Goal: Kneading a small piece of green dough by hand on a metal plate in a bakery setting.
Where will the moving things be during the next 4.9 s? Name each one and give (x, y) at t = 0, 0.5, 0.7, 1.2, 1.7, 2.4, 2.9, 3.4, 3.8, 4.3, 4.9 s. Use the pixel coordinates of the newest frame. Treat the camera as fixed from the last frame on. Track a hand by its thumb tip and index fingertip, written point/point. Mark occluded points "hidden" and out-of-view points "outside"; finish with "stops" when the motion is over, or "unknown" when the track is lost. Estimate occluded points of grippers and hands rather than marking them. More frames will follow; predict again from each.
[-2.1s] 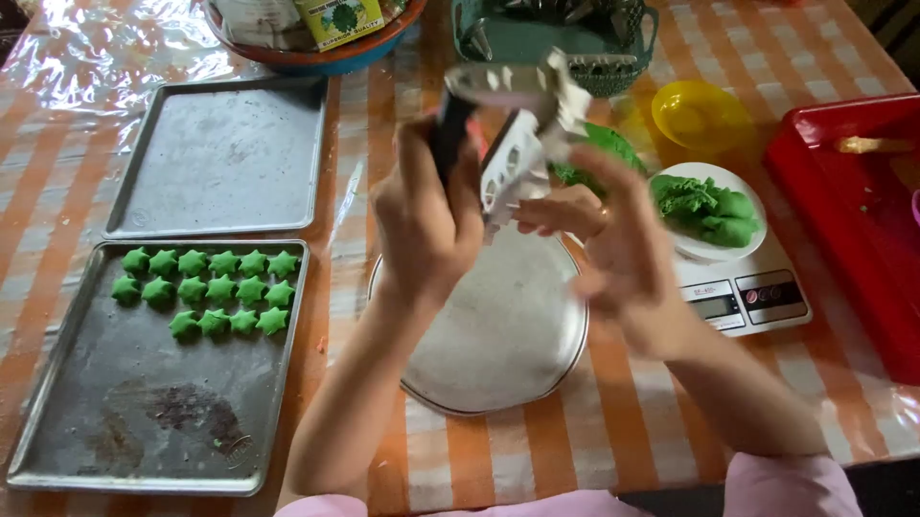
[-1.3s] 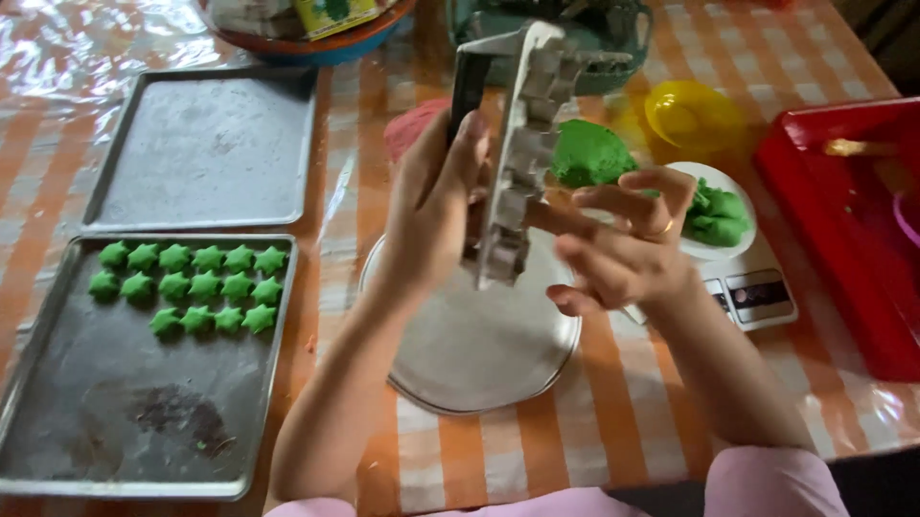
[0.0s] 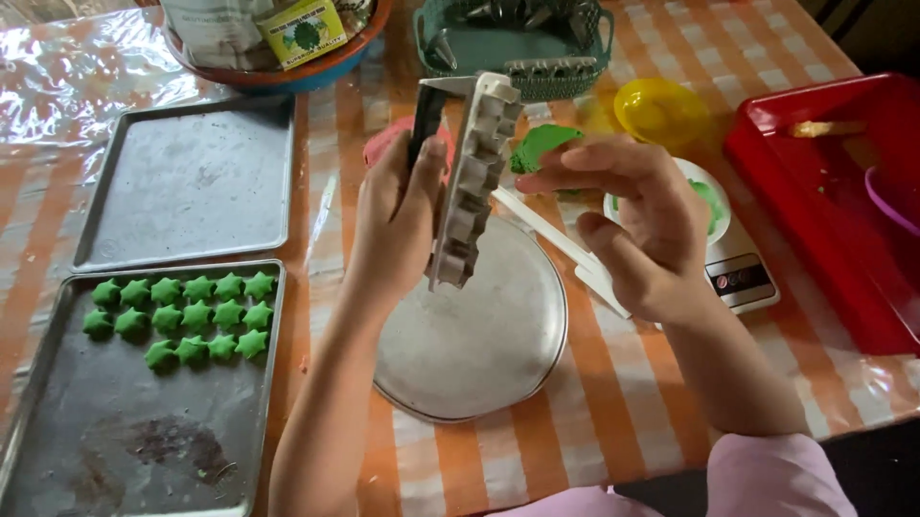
metal star cutter with black handle: (470, 175) (482, 188) (492, 178) (471, 177) (471, 170) (482, 167) (396, 174) (418, 189) (482, 192) (510, 213) (508, 208)
left hand: (435, 142)/(434, 188) (456, 152)/(466, 185) (450, 154)/(446, 189) (440, 147)/(438, 190) (428, 143)/(430, 179) (435, 153)/(439, 162) (368, 161)/(402, 152) (383, 155)/(401, 175) (458, 169)/(487, 178) (505, 190)/(531, 193) (499, 176)/(530, 188)
right hand: (582, 209)/(572, 169) (558, 220)/(532, 191) (553, 219)/(525, 197) (527, 239)/(522, 177) (504, 262)/(506, 184) (537, 292)/(559, 182) (666, 75)/(657, 37) (690, 101)/(679, 58) (674, 137)/(643, 67) (645, 176)/(616, 121) (648, 178)/(621, 123)

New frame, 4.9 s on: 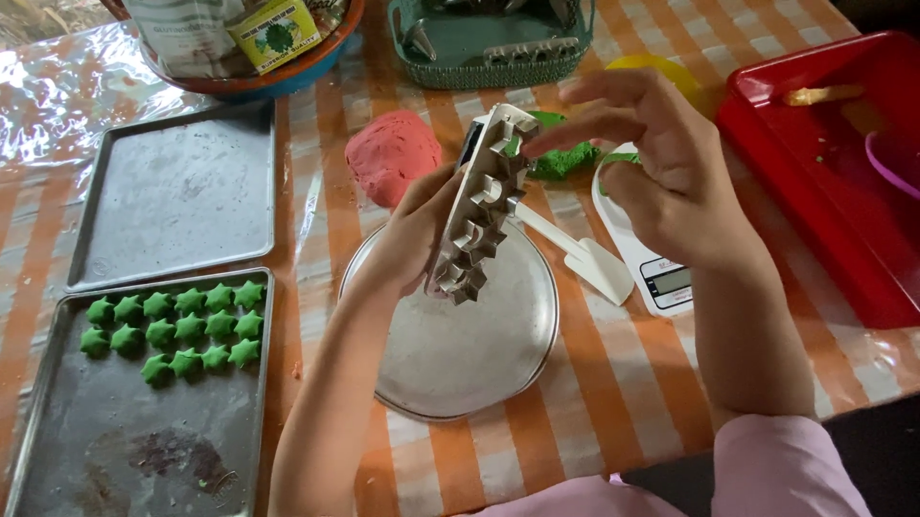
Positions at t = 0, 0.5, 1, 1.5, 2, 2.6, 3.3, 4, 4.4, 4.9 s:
metal star cutter with black handle: (480, 201) (480, 183) (460, 183) (453, 198) (490, 160) (460, 188) (445, 188) (435, 174) (388, 193) (413, 284)
left hand: (467, 169)/(502, 179) (448, 156)/(454, 189) (424, 151)/(422, 196) (425, 163)/(423, 209) (440, 176)/(415, 170) (422, 152)/(419, 196) (420, 152)/(419, 195) (378, 162)/(376, 191) (344, 193)/(356, 149) (325, 253)/(384, 239)
right hand: (610, 162)/(573, 108) (553, 184)/(536, 125) (530, 202)/(517, 157) (536, 235)/(512, 170) (634, 132)/(580, 94) (496, 213)/(510, 161) (591, 213)/(596, 166) (582, 198)/(567, 180) (543, 262)/(534, 250) (545, 278)/(523, 274)

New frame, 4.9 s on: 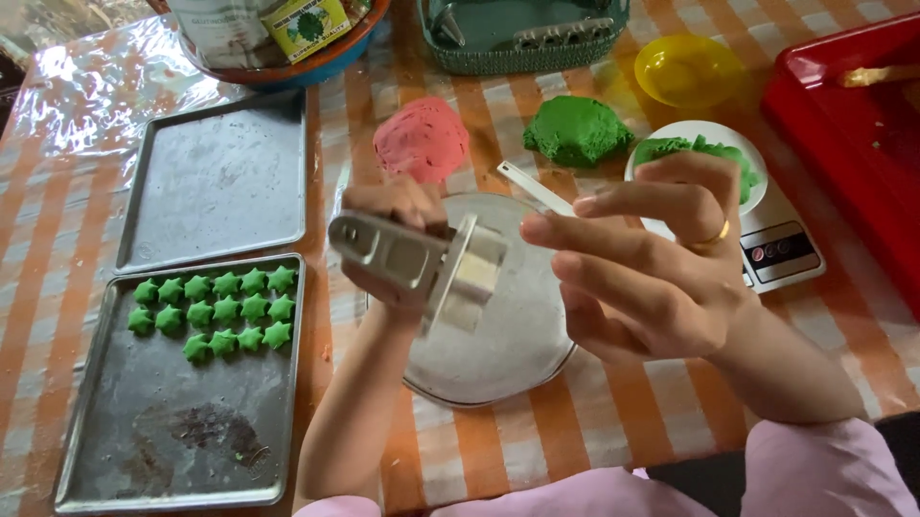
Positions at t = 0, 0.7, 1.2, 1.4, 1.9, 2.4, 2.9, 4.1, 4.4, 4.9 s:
metal star cutter with black handle: (443, 270) (353, 225) (380, 235) (372, 243) (392, 178) (351, 179) (347, 218) stops
soft piece of green dough: (697, 158) (697, 158) (697, 158) (697, 158) (697, 158) (697, 158) (697, 158) (697, 158) (697, 158) (655, 160)
left hand: (356, 237)/(414, 225) (397, 237)/(405, 218) (399, 193)/(404, 165) (383, 183)/(385, 151) (361, 177)/(354, 133) (341, 195)/(338, 192) (346, 214)/(313, 175) (376, 290)/(351, 226) (371, 295)/(345, 230) (395, 300)/(380, 231)
right hand: (581, 264)/(560, 260) (571, 351)/(568, 347) (507, 340)/(497, 305) (492, 327)/(467, 308) (468, 335)/(464, 251) (559, 143)/(541, 109) (594, 164)/(559, 92) (525, 181)/(522, 133) (635, 147)/(684, 101) (693, 118)/(709, 154)

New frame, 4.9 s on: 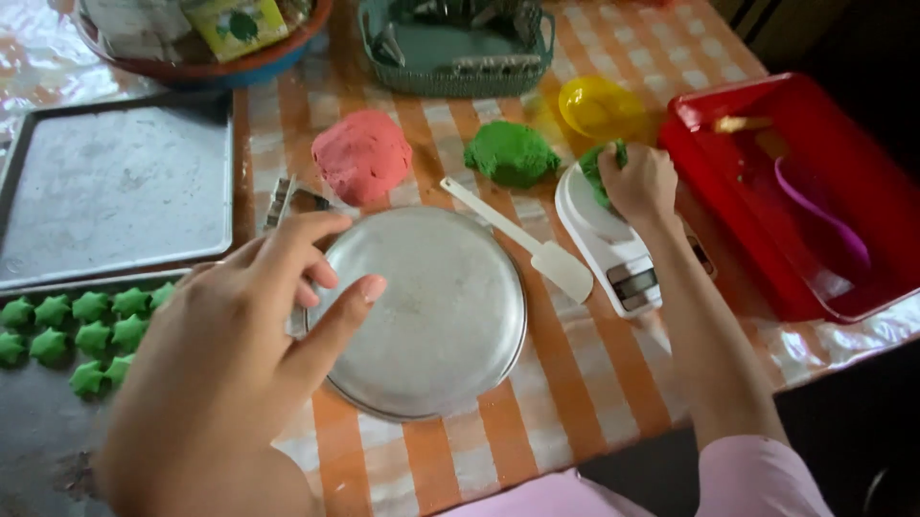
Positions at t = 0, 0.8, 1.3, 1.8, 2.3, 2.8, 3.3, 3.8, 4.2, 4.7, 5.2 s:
soft piece of green dough: (601, 172) hidden (435, 238) (547, 258) (494, 364) hidden (377, 346) hidden (565, 374) hidden (532, 359)
left hand: (371, 298)/(352, 230) (468, 225)/(441, 153) (349, 167)/(374, 198) (452, 225)/(461, 257) (479, 378)/(490, 238) (518, 257)/(458, 162) (550, 283)/(496, 197) (444, 228)/(408, 199) (595, 361)/(538, 293) (577, 362)/(535, 258) (563, 322)/(489, 316)
right hand: (610, 146)/(624, 177) (510, 156)/(433, 158) (408, 368)/(427, 188) (545, 224)/(481, 242) (587, 322)/(513, 338) (585, 237)/(505, 236) (642, 306)/(531, 193) (532, 274)/(495, 227) (630, 284)/(586, 283) (628, 216)/(592, 206) (566, 296)/(525, 287)

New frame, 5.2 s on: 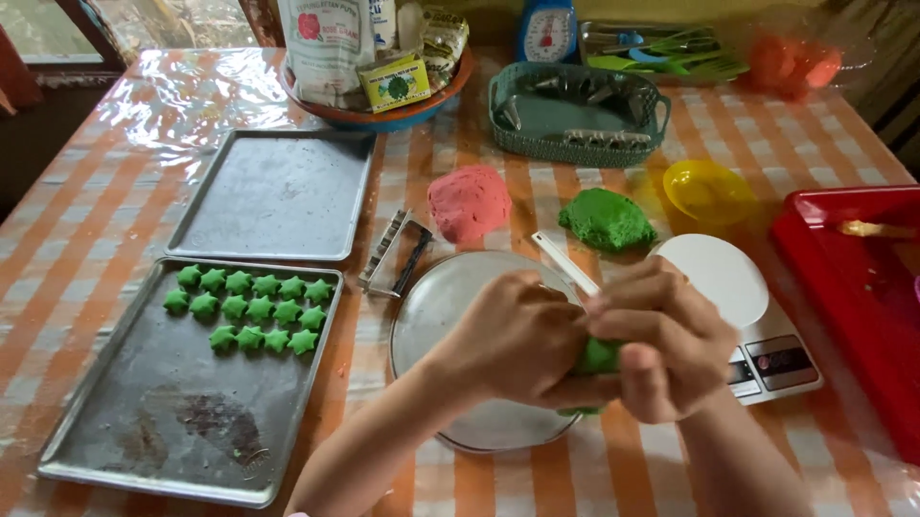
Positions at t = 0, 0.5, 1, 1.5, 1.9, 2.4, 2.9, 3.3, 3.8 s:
soft piece of green dough: (599, 359) (675, 351) (580, 292) (530, 289) (548, 276) (535, 289) (559, 315) (537, 284) (582, 313)
left hand: (629, 378)/(559, 361) (656, 361)/(640, 303) (522, 296)/(533, 255) (378, 239)/(493, 243) (584, 281)/(539, 229) (529, 226)/(511, 263) (558, 263)/(548, 311) (546, 290)/(520, 231) (598, 323)/(576, 255)
right hand: (635, 352)/(598, 339) (800, 299)/(724, 313) (561, 335)/(582, 275) (525, 332)/(528, 323) (621, 290)/(578, 310) (531, 327)/(537, 258) (557, 322)/(573, 330) (571, 310)/(554, 276) (623, 267)/(619, 317)

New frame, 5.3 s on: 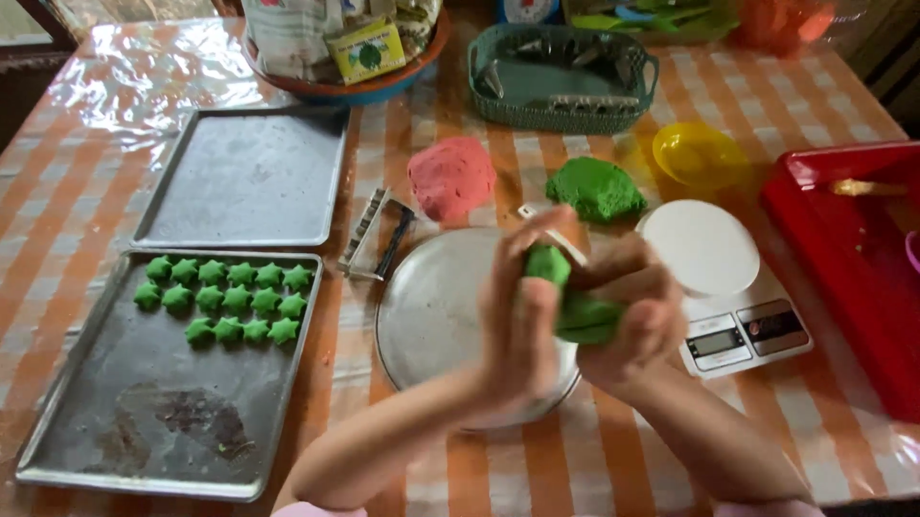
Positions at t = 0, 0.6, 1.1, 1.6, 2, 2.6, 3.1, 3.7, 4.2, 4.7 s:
soft piece of green dough: (571, 302) (548, 284) (479, 334) (500, 335) (493, 329) (468, 339) (469, 340) (469, 340) (475, 322) (475, 322)
left hand: (545, 291)/(567, 237) (536, 208)/(501, 234) (448, 189)/(428, 177) (566, 250)/(544, 213) (482, 256)/(480, 236) (357, 238)/(385, 227) (353, 238)/(387, 228) (356, 234)/(391, 226) (433, 273)/(435, 266) (428, 364)/(432, 368)
right hand: (661, 309)/(609, 309) (546, 214)/(550, 240) (465, 286)/(476, 292) (505, 252)/(503, 250) (513, 246)/(505, 236) (414, 324)/(407, 262) (418, 303)/(417, 239) (431, 297)/(446, 303) (452, 251)/(459, 274) (364, 326)/(348, 306)

